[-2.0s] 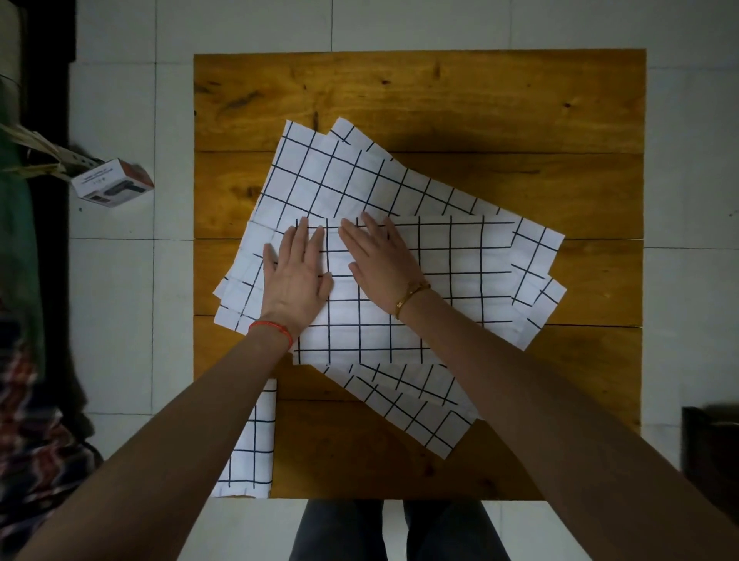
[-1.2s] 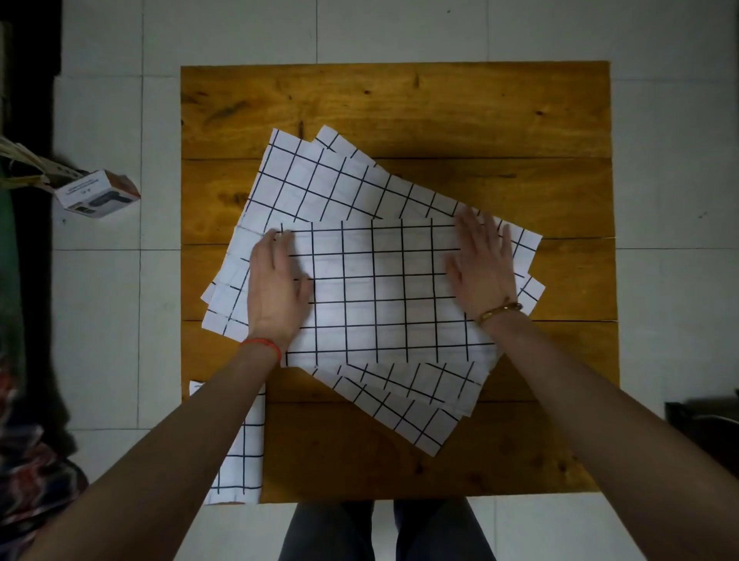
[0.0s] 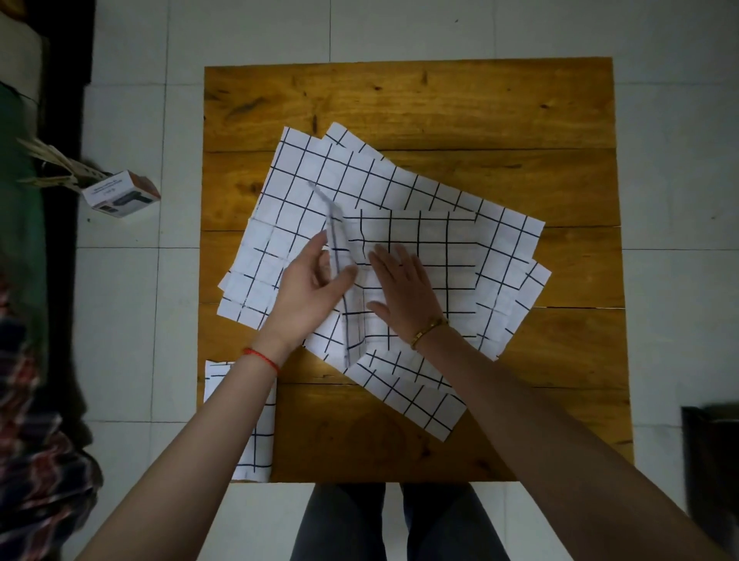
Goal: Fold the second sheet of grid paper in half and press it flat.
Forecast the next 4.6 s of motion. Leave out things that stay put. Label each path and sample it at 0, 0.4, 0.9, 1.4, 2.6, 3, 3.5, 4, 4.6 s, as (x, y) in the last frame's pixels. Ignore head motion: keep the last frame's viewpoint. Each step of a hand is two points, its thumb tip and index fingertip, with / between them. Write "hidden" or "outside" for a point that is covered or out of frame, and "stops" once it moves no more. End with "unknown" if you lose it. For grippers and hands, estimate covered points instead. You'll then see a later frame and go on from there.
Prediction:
white grid-patterned sheet: (398, 281) (423, 279) (416, 285) (426, 293) (429, 274) (432, 280) (424, 283) (421, 271) (427, 269)
left hand: (357, 264)/(349, 237) (387, 264)/(390, 235) (387, 274)/(382, 228) (445, 293)/(430, 241) (372, 218)/(372, 220) (378, 229)/(366, 235) (363, 232)/(352, 236) (373, 210)/(363, 207) (378, 224)/(367, 204)
right hand: (370, 302)/(374, 253) (400, 279)/(403, 229) (380, 263)/(389, 224) (489, 230)/(470, 271) (457, 214)/(461, 222) (453, 218)/(455, 220) (450, 219)/(451, 225) (459, 214)/(458, 222) (468, 215)/(468, 220)

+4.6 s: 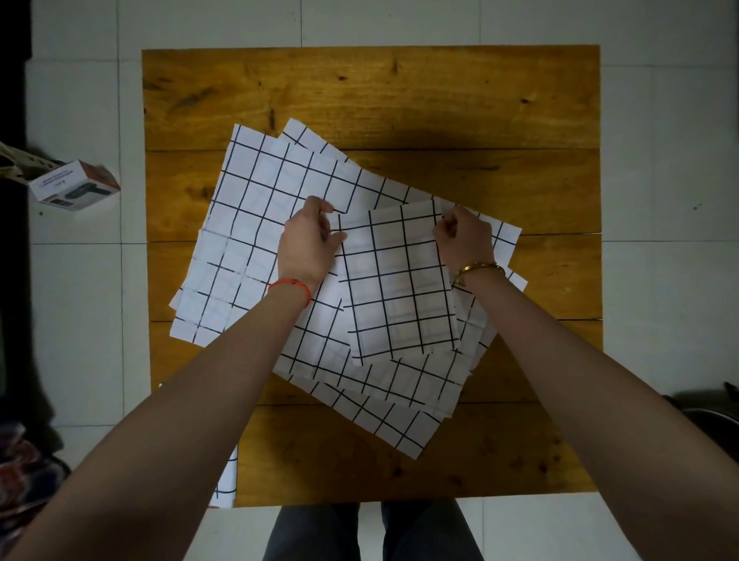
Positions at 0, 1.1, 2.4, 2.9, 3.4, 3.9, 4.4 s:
white grid-patterned sheet: (397, 281) (400, 283) (395, 280) (397, 277) (390, 281) (382, 285) (379, 286)
left hand: (343, 234)/(332, 212) (352, 269)/(338, 223) (338, 369)/(350, 345) (338, 279)/(331, 279) (344, 277)/(332, 275) (329, 282)/(328, 284) (320, 287)/(303, 283)
right hand: (442, 222)/(442, 227) (420, 253)/(428, 216) (400, 254)/(398, 214) (446, 267)/(454, 266) (433, 269)/(442, 268) (438, 267)/(439, 271) (437, 271)/(447, 264)

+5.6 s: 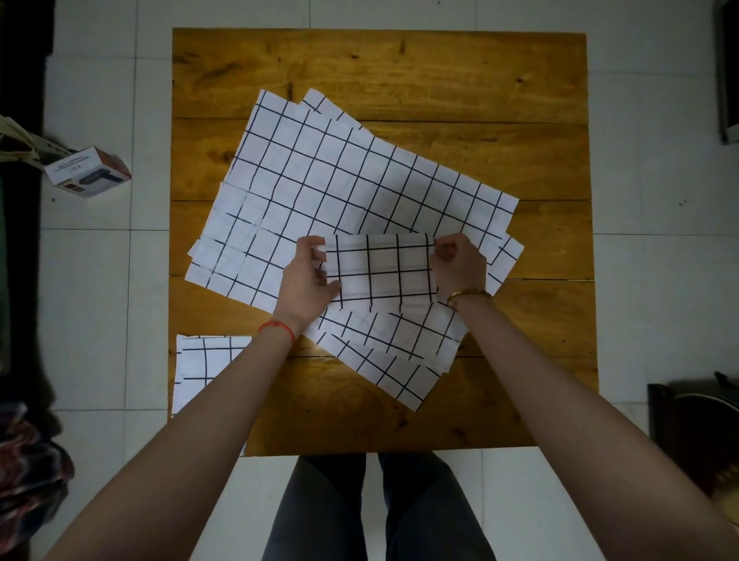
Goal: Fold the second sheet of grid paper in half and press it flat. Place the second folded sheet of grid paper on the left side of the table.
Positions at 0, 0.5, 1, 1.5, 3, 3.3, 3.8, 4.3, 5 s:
white grid-patterned sheet: (382, 272) (383, 274) (380, 273) (380, 274) (373, 277) (338, 304) (295, 333) (290, 378) (289, 386)
left hand: (341, 283)/(326, 244) (336, 279)/(332, 235) (337, 280)/(332, 236) (333, 332)/(329, 293) (328, 301)/(323, 295) (282, 305)/(267, 289) (274, 355)/(283, 355) (247, 409)/(236, 389) (239, 404)/(230, 379)
right hand: (437, 254)/(437, 242) (358, 276)/(348, 239) (422, 277)/(426, 244) (367, 325)/(360, 295) (400, 248)/(400, 246) (375, 293)/(375, 285) (312, 353)/(311, 346) (313, 399)/(322, 394) (337, 380)/(343, 385)

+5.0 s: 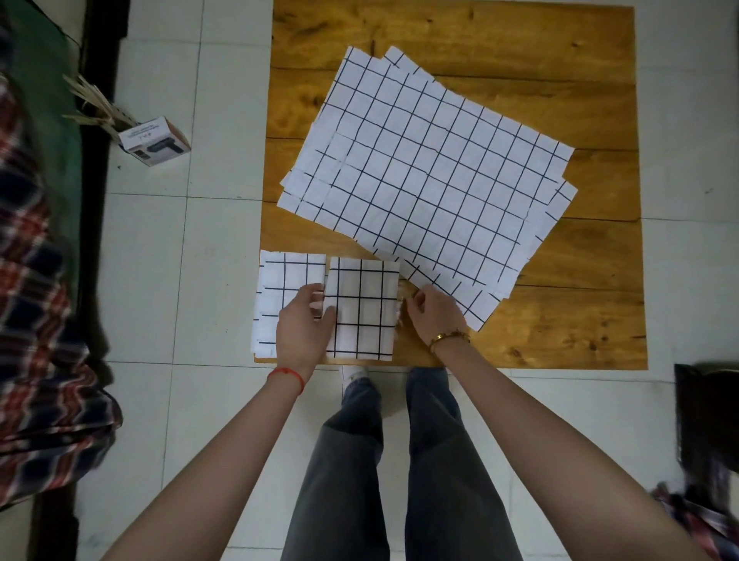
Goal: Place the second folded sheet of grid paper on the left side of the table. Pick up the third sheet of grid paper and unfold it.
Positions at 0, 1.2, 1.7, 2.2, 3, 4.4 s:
white grid-patterned sheet: (425, 176) (466, 151) (483, 145) (477, 142) (501, 109) outside
left hand: (331, 305)/(321, 286) (396, 240)/(398, 211) (380, 218)/(400, 195) (343, 171)/(365, 146) (378, 122)/(379, 117) outside
right hand: (413, 294)/(416, 302) (517, 207)/(517, 203) (489, 202)/(487, 198) (403, 244)/(410, 219) (496, 114)/(493, 113) outside

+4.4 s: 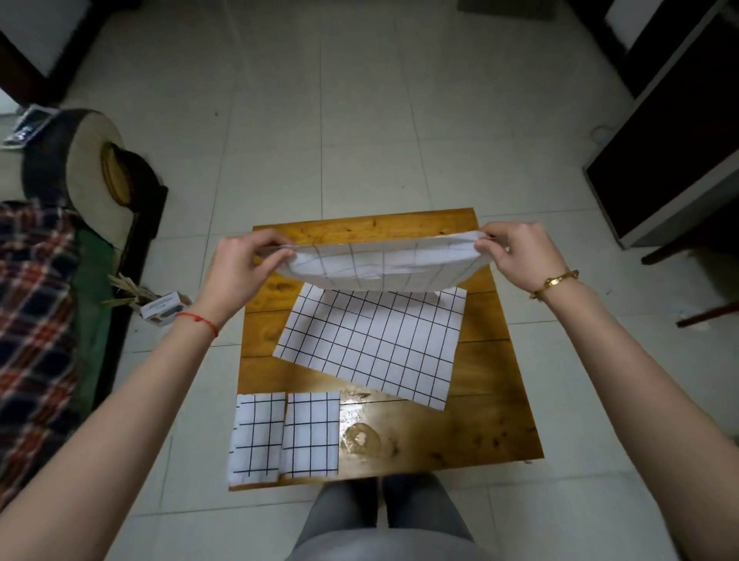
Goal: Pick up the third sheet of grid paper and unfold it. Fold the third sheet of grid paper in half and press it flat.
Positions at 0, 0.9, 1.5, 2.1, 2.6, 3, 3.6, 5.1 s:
white grid-patterned sheet: (383, 261) (381, 292) (380, 305) (381, 305) (385, 325) (383, 337) stops
left hand: (293, 252)/(294, 248) (286, 235)/(286, 233) (303, 233)/(305, 229) (309, 264)/(311, 260) (317, 329)/(327, 326) (326, 377)/(339, 373) (309, 302)/(306, 311) (328, 321)/(324, 300)
right hand: (481, 238)/(482, 246) (480, 225)/(479, 230) (451, 220)/(448, 220) (451, 245)/(445, 248) (455, 307)/(448, 308) (457, 358)/(445, 353) (443, 288)/(443, 294) (368, 309)/(363, 292)

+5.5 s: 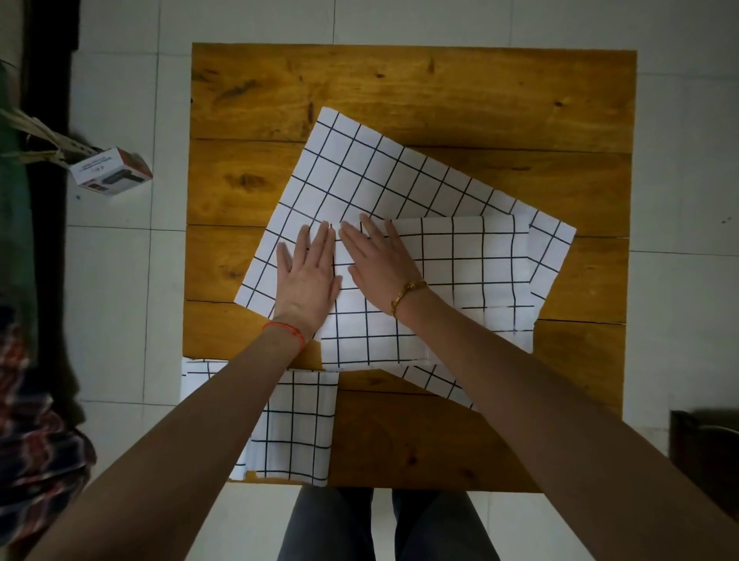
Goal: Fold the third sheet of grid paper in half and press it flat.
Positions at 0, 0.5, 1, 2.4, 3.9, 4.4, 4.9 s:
left hand: (338, 268)/(328, 226) (338, 270)/(327, 227) (337, 281)/(313, 266) (358, 287)/(343, 255) (388, 288)/(397, 238) (395, 287)/(395, 225) (395, 286)/(397, 225)
right hand: (351, 266)/(346, 228) (481, 251)/(492, 217) (482, 258)/(493, 219) (394, 312)/(401, 263) (484, 297)/(493, 295) (407, 262)/(404, 220) (481, 268)/(494, 230)

